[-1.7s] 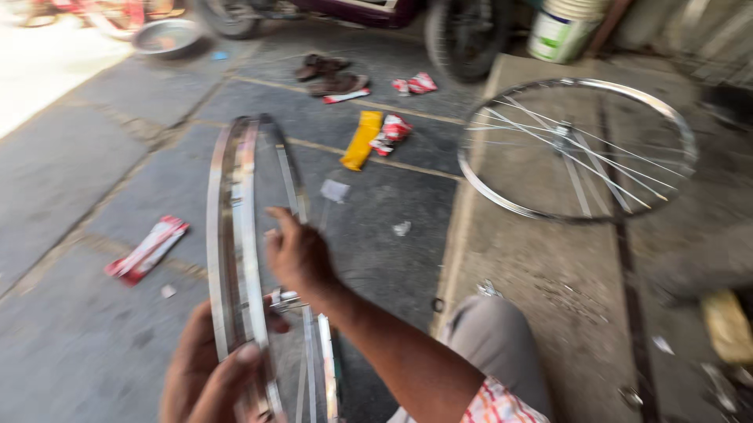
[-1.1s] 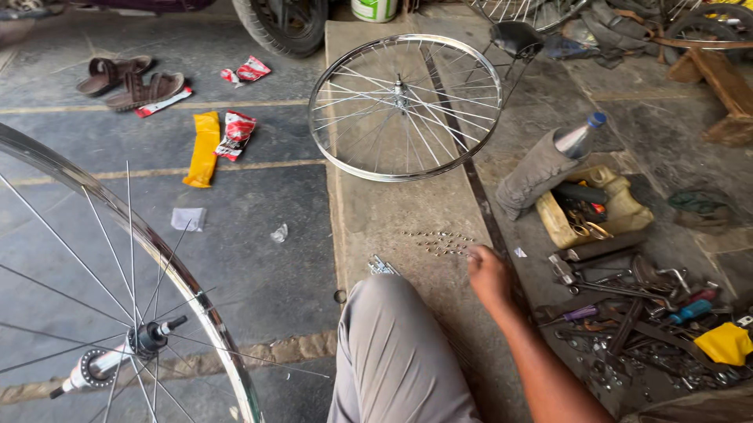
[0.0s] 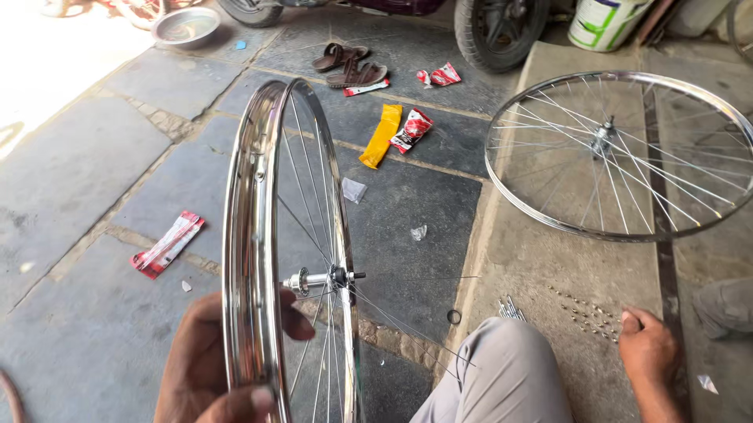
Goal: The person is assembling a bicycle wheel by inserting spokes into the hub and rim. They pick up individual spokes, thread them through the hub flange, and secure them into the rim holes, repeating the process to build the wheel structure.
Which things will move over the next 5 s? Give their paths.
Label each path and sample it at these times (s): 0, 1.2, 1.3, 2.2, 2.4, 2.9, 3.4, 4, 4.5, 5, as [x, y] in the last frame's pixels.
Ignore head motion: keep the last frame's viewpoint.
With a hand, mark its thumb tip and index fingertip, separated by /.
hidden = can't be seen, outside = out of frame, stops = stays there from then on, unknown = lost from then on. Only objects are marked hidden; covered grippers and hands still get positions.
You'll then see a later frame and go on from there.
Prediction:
left hand: [268, 388]/[257, 301] outside/[285, 337] outside/[284, 337] [276, 409]/[279, 331] [276, 361]/[290, 337] [297, 338]/[316, 313] [297, 338]/[320, 317] [302, 339]/[323, 320] [307, 336]/[326, 315] [308, 329]/[330, 308]
right hand: [623, 312]/[625, 308] [276, 361]/[272, 340] [277, 362]/[275, 343] [271, 396]/[256, 353] [263, 410]/[258, 366] [268, 387]/[275, 357] [267, 394]/[252, 359] [281, 394]/[262, 355] [282, 392]/[262, 356] [289, 384]/[269, 358]

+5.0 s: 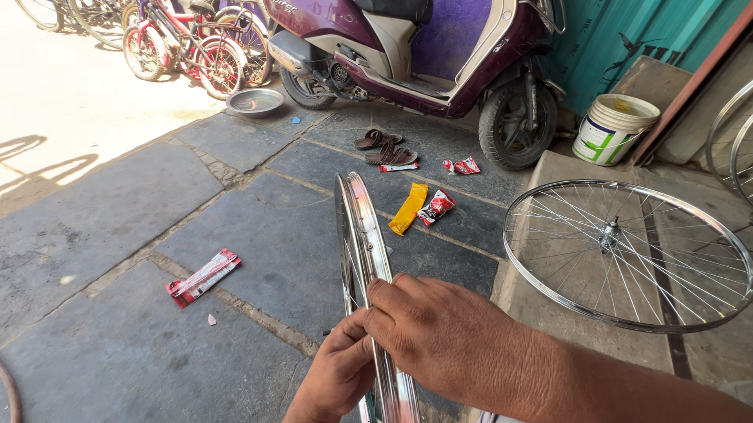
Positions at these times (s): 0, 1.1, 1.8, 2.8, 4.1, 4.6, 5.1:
left hand: [374, 333]/[390, 320] [300, 239]/[312, 236] [328, 247]/[346, 236] [329, 340]/[335, 304] unknown
right hand: [390, 347]/[376, 327] [371, 357]/[378, 345] [381, 323]/[367, 332] [339, 315]/[341, 293] outside [607, 396]/[612, 390] unknown

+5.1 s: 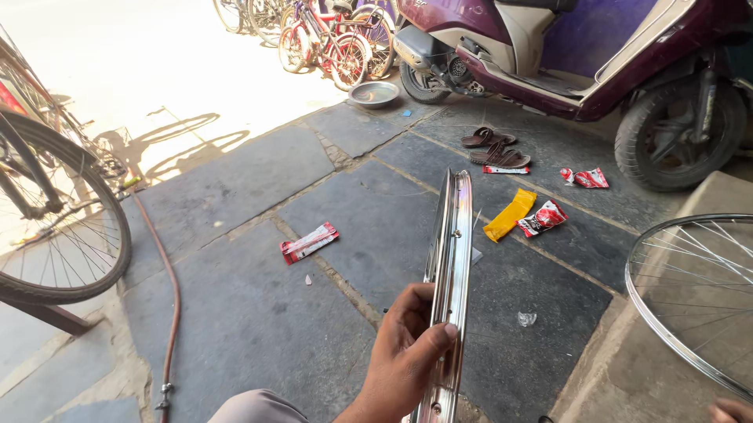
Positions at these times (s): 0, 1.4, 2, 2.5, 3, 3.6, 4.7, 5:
left hand: [451, 330]/[449, 302] [448, 334]/[456, 313] [445, 324]/[452, 318] [426, 319]/[441, 310] [422, 318]/[443, 306] [423, 317]/[445, 302] [391, 189]/[412, 207] [409, 188]/[422, 199]

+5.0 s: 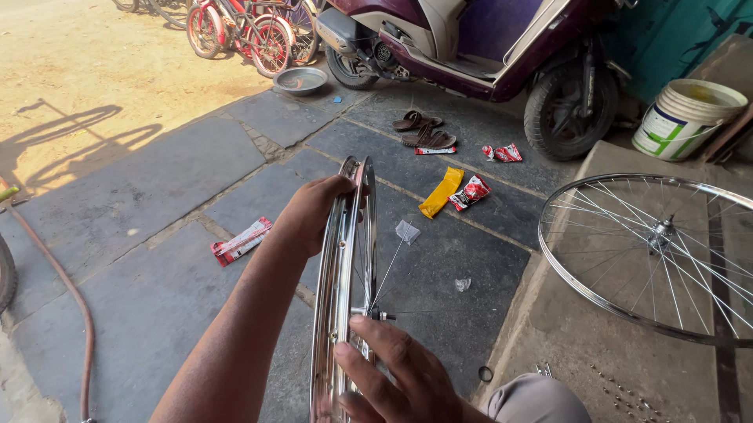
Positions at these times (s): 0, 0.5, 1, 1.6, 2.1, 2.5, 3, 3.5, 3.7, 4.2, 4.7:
small metal spoke nipple: hidden hidden hidden hidden [395, 325] [364, 323] [361, 313] hidden hidden hidden hidden
left hand: [346, 183]/[360, 193] [337, 250]/[347, 248] unknown
right hand: [348, 389]/[351, 349] [634, 409]/[640, 404] [624, 420]/[631, 421] [579, 330]/[582, 313] [404, 332]/[408, 314] [373, 335]/[377, 317] [364, 346]/[366, 322] [360, 353]/[356, 327] [343, 361]/[349, 341] [344, 360]/[334, 338] [332, 359]/[329, 343]

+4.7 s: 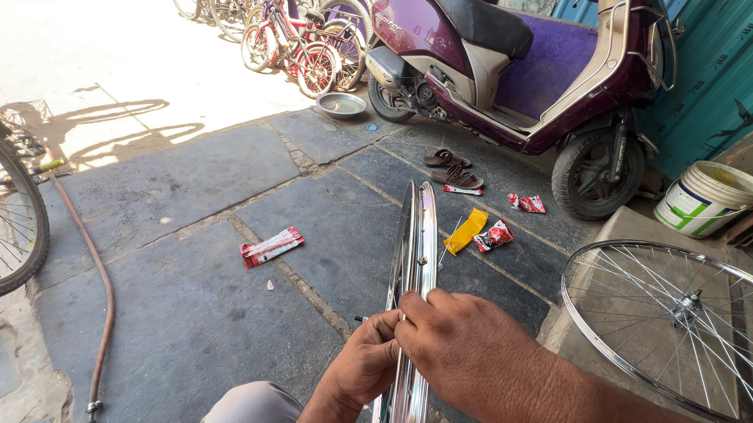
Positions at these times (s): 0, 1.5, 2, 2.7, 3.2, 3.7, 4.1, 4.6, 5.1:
left hand: [403, 338]/[422, 330] [410, 325]/[425, 325] [391, 339]/[407, 331] [428, 357]/[409, 309] [420, 342]/[405, 297] [410, 341]/[388, 305] [388, 320]/[386, 306] [403, 330]/[416, 324] [417, 323]/[433, 315]
right hand: [424, 354]/[421, 340] [422, 343]/[413, 317] [454, 325]/[456, 307] [418, 298]/[419, 291] [408, 314]/[413, 306] [404, 294]/[405, 292] [393, 324]/[397, 308] [421, 315]/[424, 306] [413, 294]/[417, 297]

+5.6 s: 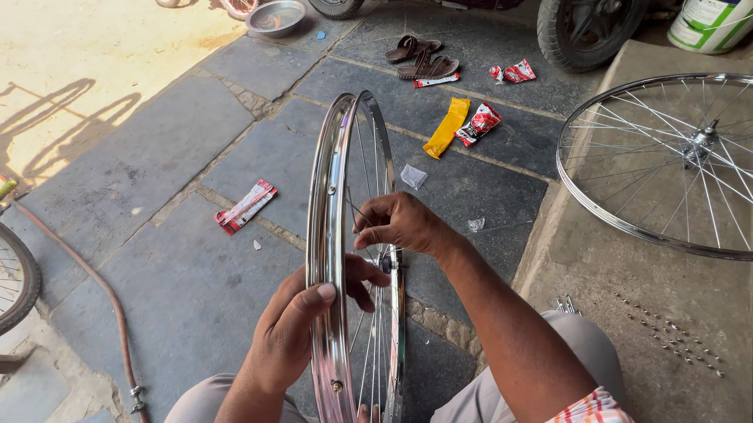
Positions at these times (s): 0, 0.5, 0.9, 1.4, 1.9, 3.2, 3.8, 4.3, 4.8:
small metal spoke nipple: hidden hidden hidden hidden hidden hidden [506, 248] [400, 253] [398, 245]
left hand: [328, 287]/[366, 268] [346, 296]/[364, 272] [341, 290]/[362, 282] [340, 278]/[361, 273] [356, 275]/[372, 260] [354, 276]/[358, 241] [433, 285]/[424, 252] [420, 297]/[414, 261] [416, 302]/[415, 260]
right hand: [355, 242]/[356, 230] [366, 212]/[372, 187] [406, 213]/[419, 220] [380, 183]/[379, 168] [381, 172]/[382, 178] [626, 325]/[635, 324] [511, 255]/[515, 235] [413, 263]/[415, 246] [411, 284]/[405, 260]

